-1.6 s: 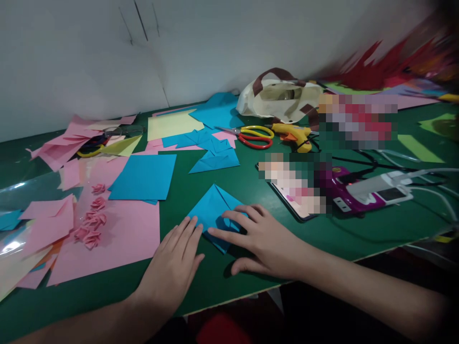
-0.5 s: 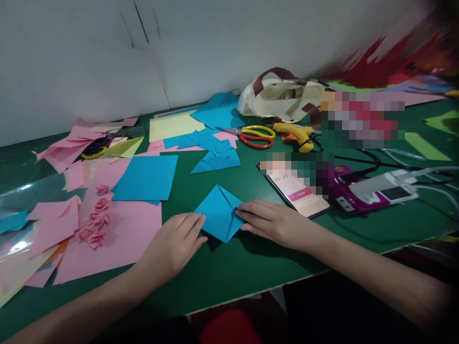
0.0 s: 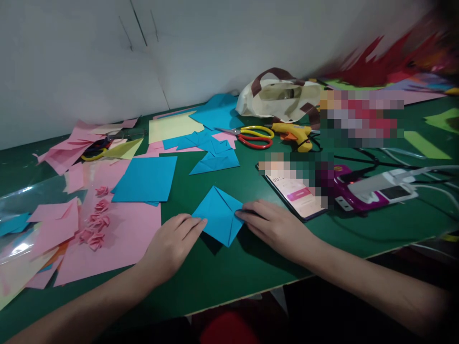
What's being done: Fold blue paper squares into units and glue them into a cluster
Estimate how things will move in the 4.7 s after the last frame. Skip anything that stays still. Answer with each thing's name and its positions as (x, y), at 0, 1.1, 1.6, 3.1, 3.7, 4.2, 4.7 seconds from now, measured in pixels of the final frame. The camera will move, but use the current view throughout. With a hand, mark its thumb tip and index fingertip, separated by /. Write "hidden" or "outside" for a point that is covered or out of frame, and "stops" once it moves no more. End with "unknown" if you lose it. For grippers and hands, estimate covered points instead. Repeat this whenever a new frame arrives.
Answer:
folded blue paper unit: (218, 215) (215, 206) stops
left hand: (192, 232)/(208, 222) (189, 223)/(203, 217) (184, 226)/(204, 215) (188, 253)/(217, 227) (190, 217)/(195, 221) (189, 217)/(191, 222) (189, 217)/(194, 218)
right hand: (247, 220)/(236, 216) (246, 205)/(225, 197) (237, 203)/(220, 192) (237, 204)/(220, 198) stops

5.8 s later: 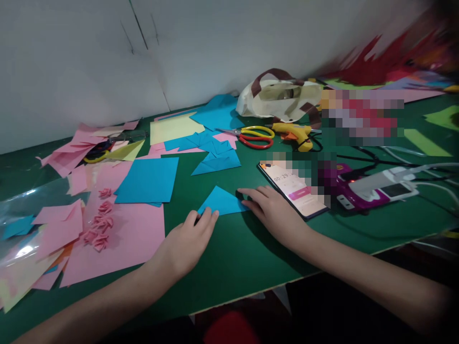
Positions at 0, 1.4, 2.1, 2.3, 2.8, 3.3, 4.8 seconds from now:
left hand: (191, 234)/(217, 215) (212, 207)/(207, 207) (207, 201)/(208, 203) (206, 205)/(211, 208) (205, 208)/(211, 208) (206, 197)/(208, 199) (207, 211)/(213, 209)
right hand: (244, 200)/(238, 191) (231, 204)/(230, 193) (231, 196)/(226, 197) (234, 198)/(228, 201) (235, 206)/(225, 205) (231, 194)/(225, 195) (229, 209)/(224, 208)

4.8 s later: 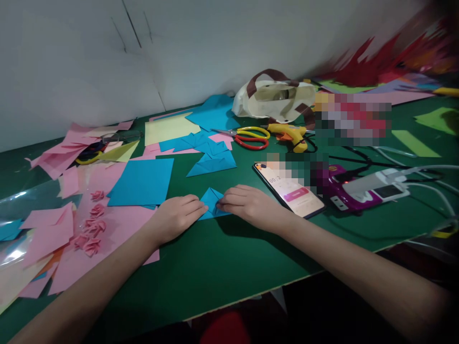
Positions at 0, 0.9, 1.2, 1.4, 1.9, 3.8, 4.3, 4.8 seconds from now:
yellow hot glue gun: (290, 134) (290, 134) (290, 134) (290, 134) (290, 134) (285, 133) (302, 82) (258, 149)
left hand: (202, 214)/(208, 211) (202, 214)/(204, 211) (201, 213)/(204, 213) (201, 215)/(211, 214) (206, 218)/(210, 218) (191, 232)/(216, 214) (196, 225)/(214, 212) (196, 208)/(206, 206)
right hand: (223, 211)/(219, 210) (224, 211)/(218, 210) (224, 211)/(218, 211) (225, 210)/(217, 207) (223, 211)/(219, 208) (300, 94)/(301, 115) (297, 112)/(299, 106) (262, 169)/(274, 160)

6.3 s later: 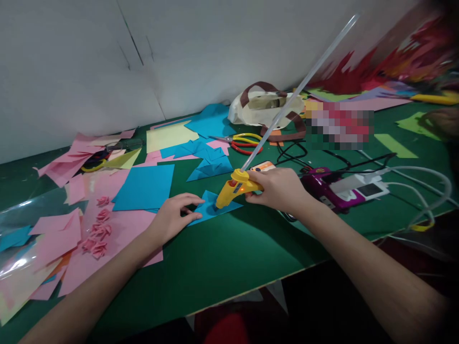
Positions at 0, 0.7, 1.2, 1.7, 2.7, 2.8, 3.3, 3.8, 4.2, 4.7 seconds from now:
yellow hot glue gun: (237, 187) (232, 189) (238, 183) (231, 188) (236, 194) (234, 193) (230, 189) (226, 192) (235, 185) (237, 183)
right hand: (249, 190)/(247, 179) (244, 193)/(241, 179) (251, 188)/(248, 173) (243, 192)/(242, 181) (249, 192)/(249, 186) (247, 191)/(249, 185) (244, 191)/(245, 183) (238, 194)/(238, 186) (249, 189)/(249, 177) (251, 186)/(251, 175)

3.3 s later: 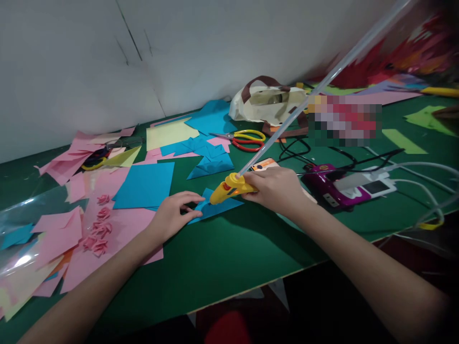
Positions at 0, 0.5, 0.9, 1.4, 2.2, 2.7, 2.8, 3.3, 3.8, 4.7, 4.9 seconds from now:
yellow hot glue gun: (230, 187) (226, 190) (236, 183) (237, 181) (229, 188) (237, 181) (238, 177) (265, 128) (298, 127) (298, 136) (298, 136)
left hand: (203, 212)/(207, 202) (202, 212)/(207, 202) (202, 212)/(207, 202) (202, 212)/(206, 202) (202, 212)/(207, 202) (202, 213)/(206, 203) (201, 213)/(206, 203) (202, 212)/(206, 203) (201, 212)/(206, 203) (199, 211)/(211, 198) (194, 215)/(213, 208)
right hand: (245, 188)/(246, 180) (239, 192)/(239, 184) (250, 187)/(249, 174) (252, 184)/(252, 173) (243, 190)/(242, 180) (245, 188)/(252, 174) (241, 191)/(251, 172) (270, 144)/(281, 131) (299, 139)/(310, 126) (235, 169)/(219, 160) (235, 168)/(218, 162)

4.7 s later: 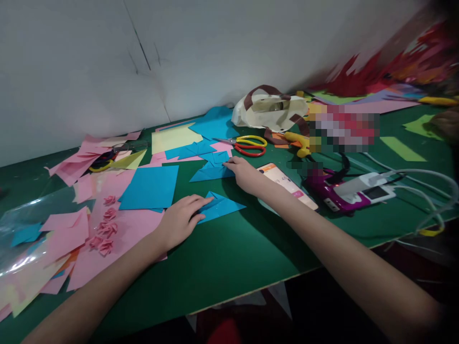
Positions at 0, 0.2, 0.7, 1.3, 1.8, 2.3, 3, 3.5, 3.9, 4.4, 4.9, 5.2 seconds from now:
folded blue paper unit: (219, 206) (221, 206) (221, 206) (220, 205) (214, 203) (214, 203) (213, 203) (213, 182) (211, 182) (214, 179) stops
blue paper square: (150, 187) (150, 187) (150, 187) (150, 187) (150, 187) (150, 187) (150, 187) (149, 186) (168, 172) (206, 197) (233, 219) (231, 217)
left hand: (203, 213)/(215, 201) (198, 217)/(217, 210) (199, 219)/(218, 212) (202, 219)/(217, 213) (206, 219)/(215, 215) (202, 218)/(216, 214) (202, 219)/(217, 211) (173, 191)/(165, 177) (168, 178)/(167, 170) (209, 224)/(224, 202) (238, 247)/(239, 250) (222, 218)/(221, 212)
right hand: (238, 173)/(222, 164) (237, 172)/(221, 166) (239, 173)/(222, 166) (230, 186)/(221, 182) (224, 214)/(218, 212) (223, 212)/(220, 210) (224, 212)/(215, 207) (231, 191)/(222, 169) (228, 186)/(218, 169) (227, 204)/(219, 200) (251, 239)/(244, 232) (237, 215)/(242, 218)

